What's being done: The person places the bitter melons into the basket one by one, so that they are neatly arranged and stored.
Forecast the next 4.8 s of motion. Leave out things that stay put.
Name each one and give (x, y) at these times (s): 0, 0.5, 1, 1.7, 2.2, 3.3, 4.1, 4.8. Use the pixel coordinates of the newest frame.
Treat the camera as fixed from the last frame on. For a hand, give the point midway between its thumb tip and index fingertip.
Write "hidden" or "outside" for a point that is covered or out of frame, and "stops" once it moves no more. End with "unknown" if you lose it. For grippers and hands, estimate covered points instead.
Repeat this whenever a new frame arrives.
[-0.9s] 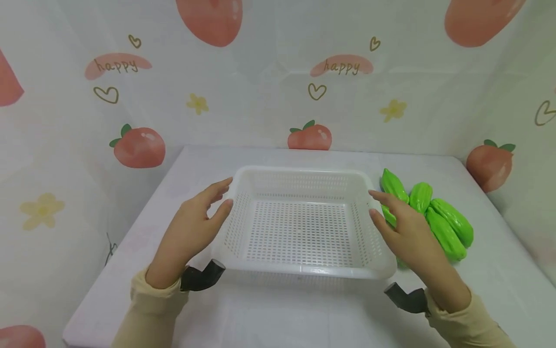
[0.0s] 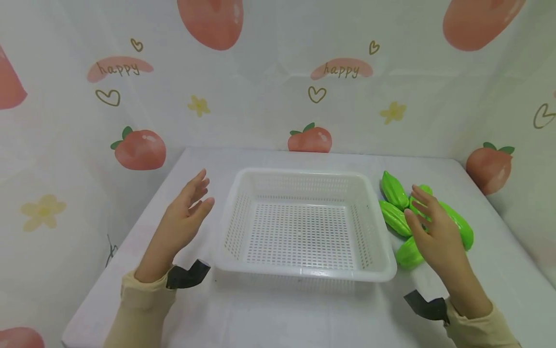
left hand: (206, 185) (205, 189) (210, 193) (218, 200) (222, 206) (224, 208) stops
right hand: (408, 198) (410, 208) (413, 216) (413, 226) (414, 230) (431, 232) (424, 238) (420, 241)

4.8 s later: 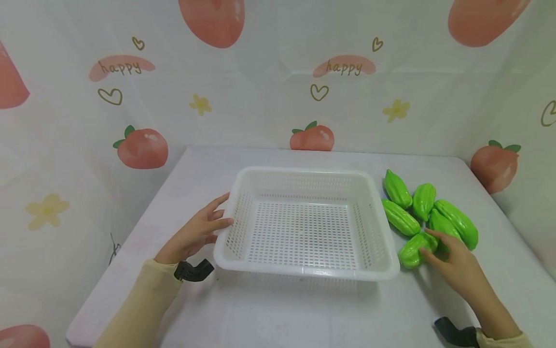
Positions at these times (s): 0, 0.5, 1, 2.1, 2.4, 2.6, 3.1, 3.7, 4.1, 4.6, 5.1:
green bitter melon: (418, 249) (417, 249) (416, 250) (414, 248) (414, 248) (415, 245) (417, 229) (417, 204) (406, 182) (384, 174) (358, 166)
right hand: (423, 240) (421, 244) (419, 253) (407, 251) (406, 252) (410, 248) (419, 230) (416, 200) (404, 174) (381, 162) (356, 151)

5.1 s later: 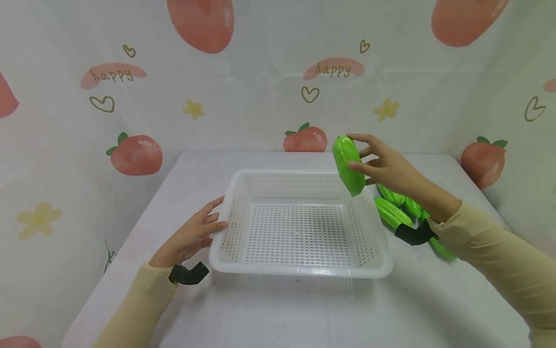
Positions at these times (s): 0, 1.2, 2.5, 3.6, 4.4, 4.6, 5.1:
green bitter melon: (348, 165) (301, 190) (268, 216) (256, 215) stops
right hand: (347, 151) (299, 175) (264, 202) (252, 200) (247, 201) (246, 203) (246, 205)

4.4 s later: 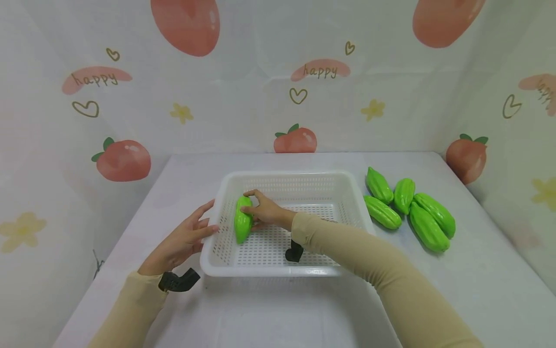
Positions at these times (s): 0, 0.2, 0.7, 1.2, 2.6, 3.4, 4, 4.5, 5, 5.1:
right hand: (238, 203) (237, 205) (236, 207) (237, 207) (243, 203) (277, 200) (305, 177) (337, 164) (377, 155) (386, 154)

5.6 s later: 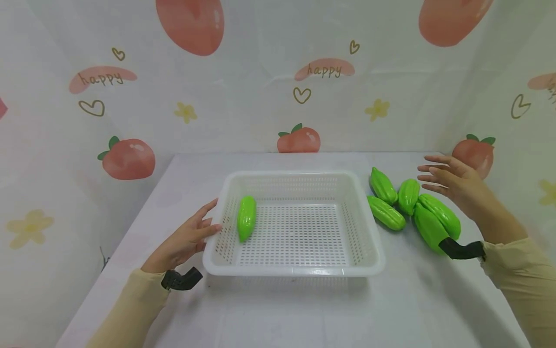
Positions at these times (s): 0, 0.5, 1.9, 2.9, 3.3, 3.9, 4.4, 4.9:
green bitter melon: (442, 215) (442, 215) (442, 214) (447, 210) (456, 192) (446, 164) (412, 155) (373, 159)
right hand: (430, 165) (449, 180) (434, 201) (444, 196) (457, 178) (455, 152) (420, 143) (378, 144)

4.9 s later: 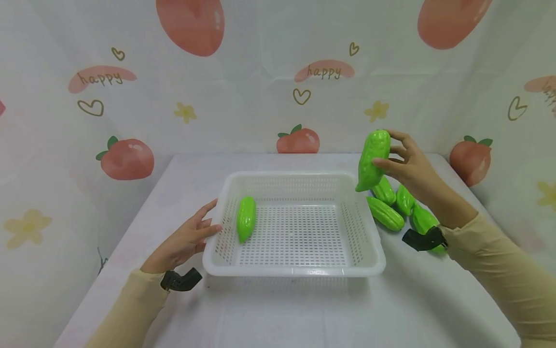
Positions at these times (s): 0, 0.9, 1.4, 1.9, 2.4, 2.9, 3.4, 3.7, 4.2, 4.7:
green bitter melon: (374, 160) (306, 188) (290, 198) (281, 213) (274, 218) (271, 221) (268, 220) stops
right hand: (378, 145) (306, 170) (287, 182) (277, 196) (269, 202) (266, 205) (263, 203) (261, 204) stops

